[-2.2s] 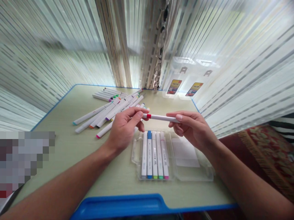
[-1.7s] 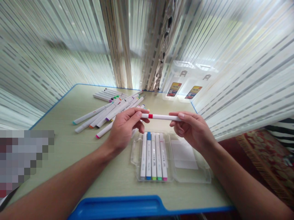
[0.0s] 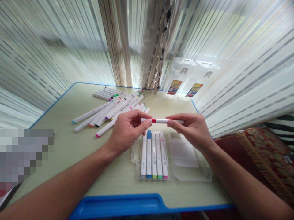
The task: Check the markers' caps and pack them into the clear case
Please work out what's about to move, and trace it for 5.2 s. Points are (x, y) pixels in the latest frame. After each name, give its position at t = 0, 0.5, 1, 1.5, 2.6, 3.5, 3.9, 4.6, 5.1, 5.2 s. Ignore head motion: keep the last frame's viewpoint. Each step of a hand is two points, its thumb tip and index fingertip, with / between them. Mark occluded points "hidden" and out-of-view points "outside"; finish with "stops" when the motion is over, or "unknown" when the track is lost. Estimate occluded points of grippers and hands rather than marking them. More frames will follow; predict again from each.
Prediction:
white marker with red band: (162, 121) (165, 128) (164, 128) (162, 125) (159, 118) (164, 115) (162, 118) (166, 127) (165, 123) (163, 121)
left hand: (155, 123)/(153, 122) (159, 130)/(156, 130) (160, 130)/(155, 129) (155, 120)/(153, 124) (144, 112)/(147, 115) (153, 116)/(156, 114) (156, 120)/(155, 118) (160, 129)/(159, 127) (157, 124)/(155, 122) (156, 121)/(154, 120)
right hand: (166, 123)/(165, 120) (161, 130)/(164, 128) (160, 131)/(162, 130) (165, 128)/(162, 124) (179, 121)/(171, 116) (181, 111)/(174, 111) (172, 118)/(169, 116) (161, 131)/(163, 130) (164, 126)/(162, 124) (167, 123)/(162, 120)

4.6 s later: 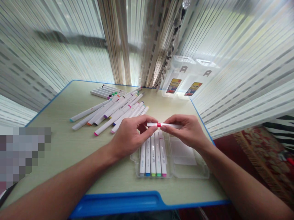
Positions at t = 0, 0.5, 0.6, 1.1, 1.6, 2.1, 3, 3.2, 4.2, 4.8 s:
white marker with red band: (165, 125) (164, 122) (162, 120) (159, 115) (161, 113) (163, 112) (163, 117) (162, 119) (163, 121) (159, 116)
left hand: (159, 128)/(158, 125) (156, 122)/(154, 120) (155, 120)/(153, 118) (149, 113)/(150, 113) (144, 111)/(151, 110) (147, 113)/(154, 112) (155, 121)/(155, 116) (155, 121)/(155, 118) (155, 119)/(156, 121) (147, 112)/(149, 115)
right hand: (160, 130)/(162, 129) (163, 124)/(161, 122) (166, 122)/(161, 119) (177, 115)/(170, 112) (182, 111)/(172, 109) (183, 109)/(173, 108) (175, 113)/(171, 111) (169, 120)/(167, 116) (164, 124)/(163, 122) (176, 116)/(170, 113)

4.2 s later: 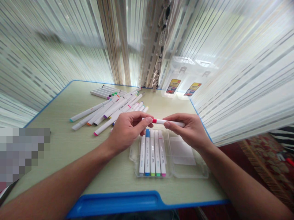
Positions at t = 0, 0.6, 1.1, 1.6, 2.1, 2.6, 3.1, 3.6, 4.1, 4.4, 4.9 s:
white marker with red band: (163, 122) (159, 116) (161, 113) (161, 114) (161, 118) (163, 124) (165, 125) (163, 120) (162, 114) stops
left hand: (155, 120)/(155, 122) (147, 112)/(149, 115) (147, 111)/(153, 111) (149, 114)/(153, 112) (153, 119)/(153, 118) (158, 125)/(156, 125) (158, 126)/(157, 124) (153, 117)/(155, 119) (146, 112)/(152, 113) (146, 112)/(152, 112) (149, 115)/(153, 113)
right hand: (163, 124)/(162, 123) (175, 116)/(169, 113) (180, 109)/(171, 109) (177, 109)/(169, 110) (169, 118)/(165, 116) (161, 126)/(161, 124) (161, 126)/(161, 126) (171, 116)/(166, 118) (181, 112)/(171, 111) (183, 110)/(172, 111) (179, 114)/(169, 112)

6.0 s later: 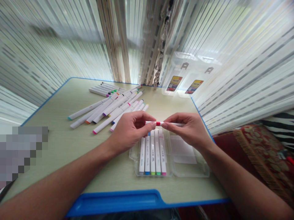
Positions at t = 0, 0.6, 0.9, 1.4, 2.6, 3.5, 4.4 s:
white marker with red band: (165, 124) (159, 115) (154, 113) (152, 116) (164, 130) (158, 118) (147, 133)
left hand: (159, 126)/(157, 124) (147, 110)/(147, 112) (142, 104)/(144, 106) (144, 103)/(148, 105) (166, 140)/(169, 127) (156, 122)/(157, 115) (153, 129)/(152, 132)
right hand: (161, 127)/(163, 126) (172, 116)/(167, 113) (174, 117)/(165, 112) (162, 130)/(154, 123) (160, 129)/(157, 126) (164, 124)/(162, 120) (150, 140)/(150, 141)

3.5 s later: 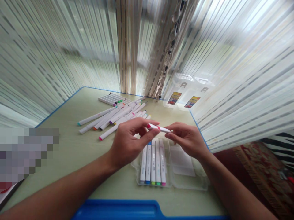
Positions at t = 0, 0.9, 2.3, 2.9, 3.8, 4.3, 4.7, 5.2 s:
white marker with red band: (160, 129) (153, 143) (166, 145) (168, 152) (168, 157) stops
left hand: (159, 132)/(160, 126) (155, 138)/(154, 141) (163, 136)/(159, 119) (177, 186)/(173, 187) (171, 186)/(164, 188) (171, 185)/(165, 188) (178, 198)/(165, 187) (171, 183)/(164, 183)
right hand: (165, 135)/(163, 131) (155, 148)/(154, 149) (162, 143)/(156, 128) (163, 145)/(168, 134) (163, 147)/(165, 142) (163, 148)/(165, 142) (165, 137)/(167, 138) (164, 141)/(165, 140)

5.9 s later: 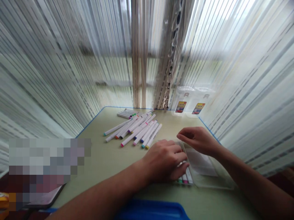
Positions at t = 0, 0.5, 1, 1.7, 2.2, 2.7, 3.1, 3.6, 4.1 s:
white marker with purple band: (124, 114) (124, 114) (130, 110) (140, 103) (164, 126) (165, 127) (167, 124) (169, 122) (176, 120)
left hand: (188, 165)/(181, 163) (148, 118)/(151, 119) (129, 120)/(130, 116) (142, 101)/(142, 107) (168, 123)/(170, 128) (163, 119)/(167, 124) (166, 119)/(169, 124) (165, 118)/(164, 120) (164, 122)/(169, 118)
right hand: (177, 136)/(179, 141) (178, 134)/(179, 139) (178, 135)/(178, 139) (177, 136)/(178, 139) (176, 131)/(177, 137) (167, 132)/(167, 139) (167, 135)/(169, 137) (175, 127)/(175, 130) (184, 119)/(183, 120)

